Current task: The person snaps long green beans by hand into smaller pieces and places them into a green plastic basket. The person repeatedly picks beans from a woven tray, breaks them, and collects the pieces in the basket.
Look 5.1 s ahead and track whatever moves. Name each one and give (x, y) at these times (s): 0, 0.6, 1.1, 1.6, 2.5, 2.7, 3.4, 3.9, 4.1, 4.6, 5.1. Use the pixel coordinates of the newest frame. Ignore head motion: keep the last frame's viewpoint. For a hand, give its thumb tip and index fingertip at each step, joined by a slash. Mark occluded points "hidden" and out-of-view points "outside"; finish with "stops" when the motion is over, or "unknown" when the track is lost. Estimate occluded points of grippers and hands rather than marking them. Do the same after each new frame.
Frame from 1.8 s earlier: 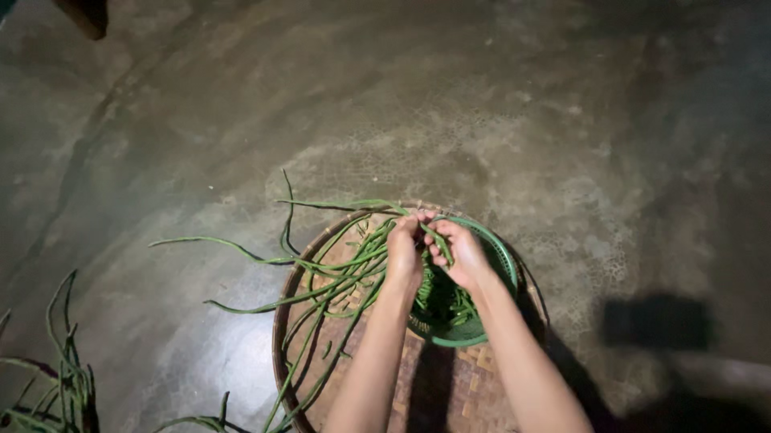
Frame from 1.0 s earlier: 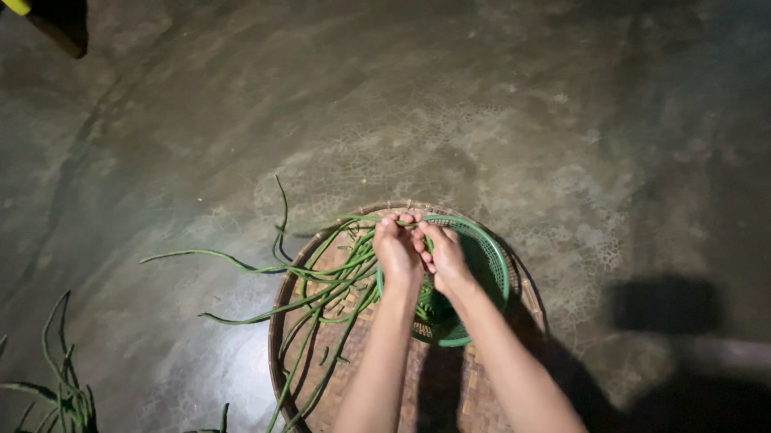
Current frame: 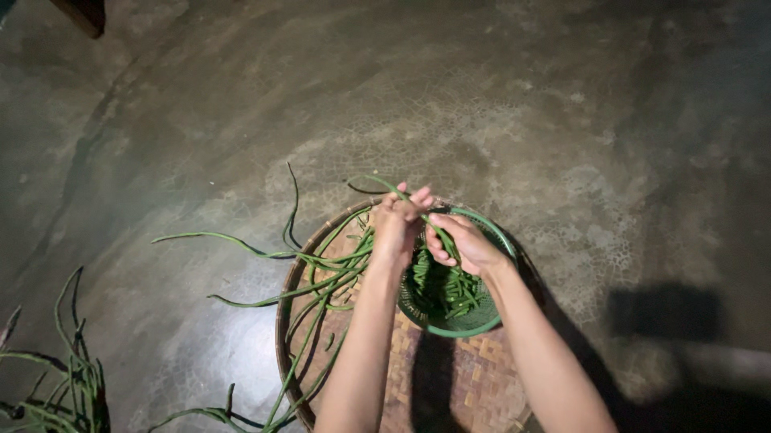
long green bean: (407, 198) (388, 200) (412, 202) (411, 208) (404, 209) (399, 201) (402, 216) (398, 215) (398, 215) (383, 202) (385, 204)
left hand: (413, 208)/(406, 184) (387, 200)/(398, 202) (417, 203)/(430, 204) (399, 203)/(410, 196) (406, 209)/(422, 208) (408, 213)/(422, 202) (389, 211)/(399, 212) (410, 215)/(413, 229) (411, 219)/(415, 221) (388, 207)/(398, 199) (398, 207)/(405, 208)
right hand: (432, 217)/(433, 235) (439, 212)/(432, 219) (437, 217)/(429, 227) (435, 220)/(433, 235) (427, 206)/(419, 219) (421, 212)/(416, 228) (432, 206)/(428, 216) (424, 223)/(418, 235) (422, 225)/(412, 229) (422, 233)/(423, 246) (438, 211)/(434, 224)

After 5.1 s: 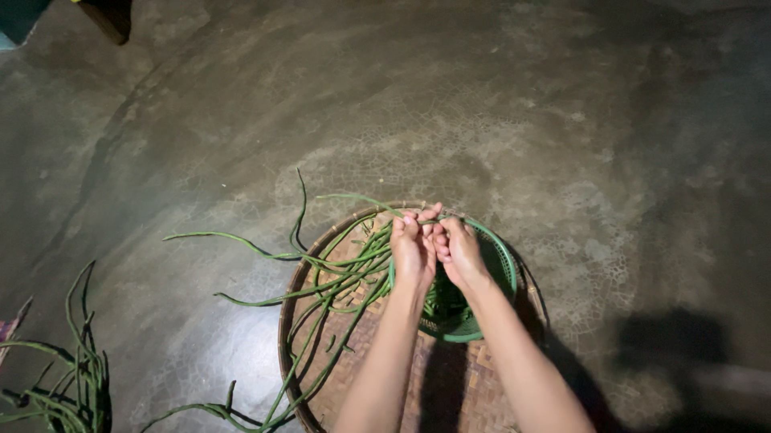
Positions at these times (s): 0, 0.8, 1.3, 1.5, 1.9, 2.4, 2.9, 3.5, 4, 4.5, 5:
long green bean: (395, 212) (407, 202) (414, 221) (407, 218) (415, 217) (424, 222) (440, 235) (433, 226) (441, 235) (434, 228) (454, 235)
left hand: (407, 215)/(414, 216) (424, 221)/(432, 219) (398, 208)/(412, 209) (411, 218)/(425, 221) (427, 227)/(442, 219) (413, 217)/(426, 216) (434, 230)/(446, 230) (418, 219)/(429, 221) (433, 229)/(444, 223) (425, 226)/(440, 217) (450, 232)/(448, 219)
right hand: (446, 221)/(442, 233) (437, 223)/(430, 235) (439, 233)/(435, 241) (462, 221)/(450, 226) (439, 230)/(425, 234) (444, 227)/(437, 233) (449, 229)/(438, 234) (440, 230)/(437, 239) (450, 228)/(440, 227) (439, 228)/(434, 234) (451, 235)/(452, 236)

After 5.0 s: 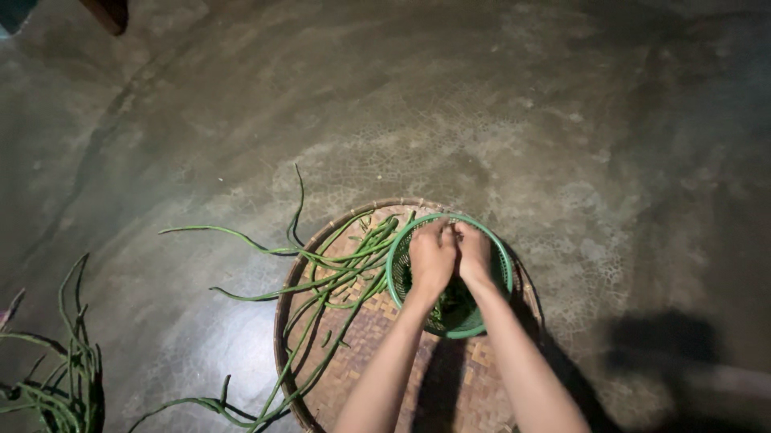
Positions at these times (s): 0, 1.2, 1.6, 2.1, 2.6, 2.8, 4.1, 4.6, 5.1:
left hand: (447, 228)/(445, 215) (364, 236)/(374, 230) (367, 237)/(375, 230) (376, 270)/(375, 259) (367, 247)/(360, 234) (371, 226)/(370, 214) (425, 228)/(418, 221) (436, 232)/(438, 223) (420, 228)/(416, 228)
right hand: (448, 231)/(449, 232) (447, 266)/(433, 267) (452, 251)/(445, 253) (439, 255)/(432, 249) (440, 234)/(431, 227) (453, 204)/(459, 185) (440, 219)/(444, 219) (444, 220)/(438, 219) (431, 247)/(433, 245)

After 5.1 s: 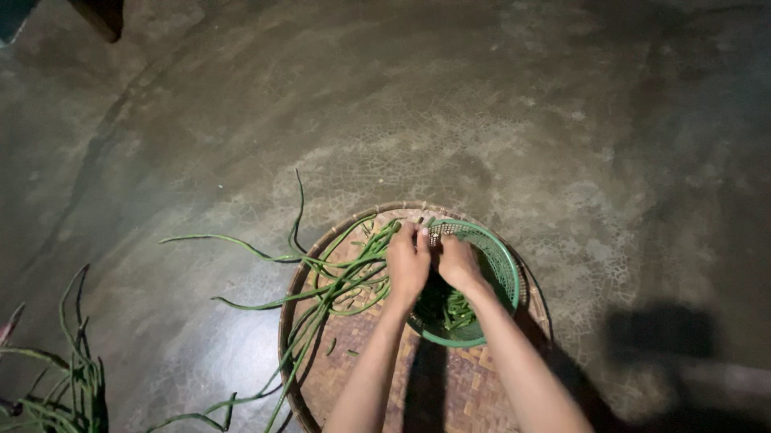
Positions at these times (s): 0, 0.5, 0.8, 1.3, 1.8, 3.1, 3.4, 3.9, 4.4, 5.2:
long green bean: (335, 286) (326, 294) (303, 304) (309, 321) (314, 314) (281, 418) (272, 422) (276, 363) (261, 348) (263, 332)
green plastic basket: (458, 283) (420, 278) (393, 277) (391, 269) (389, 269) (354, 336) (355, 322) (357, 312) (354, 302) (354, 302)
loose bunch of long green beans: (339, 279) (323, 285) (297, 294) (306, 314) (320, 310) outside outside (306, 387) (276, 380) (276, 380)
left hand: (424, 230)/(420, 230) (401, 257)/(387, 243) (373, 255)/(357, 244) (348, 247)/(343, 244) (339, 255)/(340, 255) (301, 365)/(301, 359) (314, 345)/(309, 352) (309, 288)/(300, 292) (296, 277)/(291, 274) (313, 274)/(308, 266)
right hand: (435, 249)/(437, 247) (388, 266)/(387, 262) (366, 261)/(370, 252) (359, 251)/(355, 246) (351, 249)/(353, 252) (297, 329)/(301, 332) (304, 316)/(310, 324) (321, 285)/(320, 289) (323, 272)/(331, 271) (337, 229)/(342, 227)

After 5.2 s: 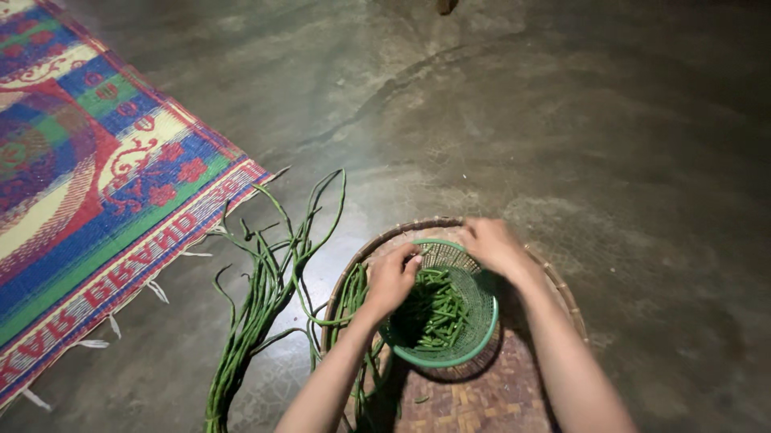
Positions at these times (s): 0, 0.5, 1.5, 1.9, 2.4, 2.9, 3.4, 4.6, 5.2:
long green bean: (358, 273) (352, 273) (348, 229) (346, 228) (357, 229) (344, 229) (356, 229) (364, 239) (361, 244)
left hand: (418, 258)/(418, 250) (413, 247)/(402, 247) (383, 217)/(402, 214) (388, 215)/(401, 216) (405, 227)/(411, 219) (383, 221)/(401, 219) (407, 226)/(423, 223) (400, 232)/(414, 224) (377, 229)/(394, 225)
right hand: (459, 238)/(465, 239) (422, 247)/(427, 260) (428, 231)/(427, 244) (444, 218)/(442, 227) (413, 232)/(410, 250) (413, 243)/(412, 257) (432, 239)/(426, 248) (432, 231)/(425, 236) (418, 231)/(419, 247)

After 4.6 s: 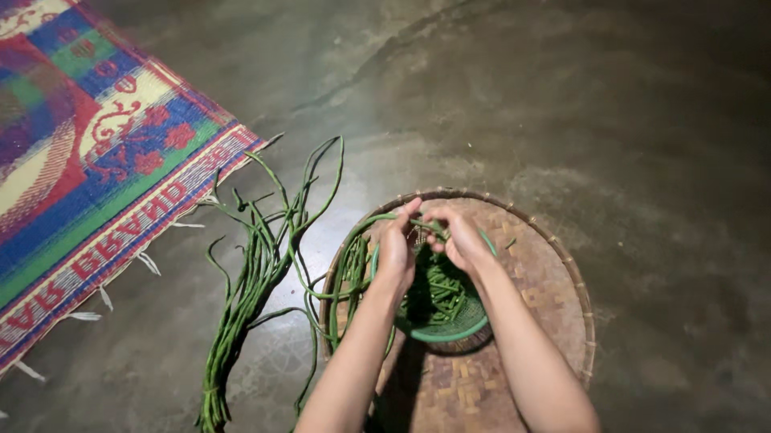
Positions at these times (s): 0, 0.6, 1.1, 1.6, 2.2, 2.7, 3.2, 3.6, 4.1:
long green bean: (366, 221) (363, 227) (365, 231) (386, 220) (353, 201) (373, 198) (364, 215) (382, 209) (374, 208)
left hand: (405, 215)/(419, 207) (380, 211)/(398, 208) (396, 212)/(416, 211) (429, 201)/(441, 229) (392, 196)/(409, 197) (412, 205)/(429, 198) (400, 209)/(420, 205) (422, 210)/(423, 237) (391, 205)/(406, 204)
right hand: (437, 215)/(430, 220) (423, 215)/(424, 231) (448, 203)/(441, 209) (437, 211)/(437, 226) (445, 204)/(441, 210) (426, 219)/(424, 236) (453, 208)/(444, 214) (430, 225)/(428, 242) (438, 213)/(435, 230)

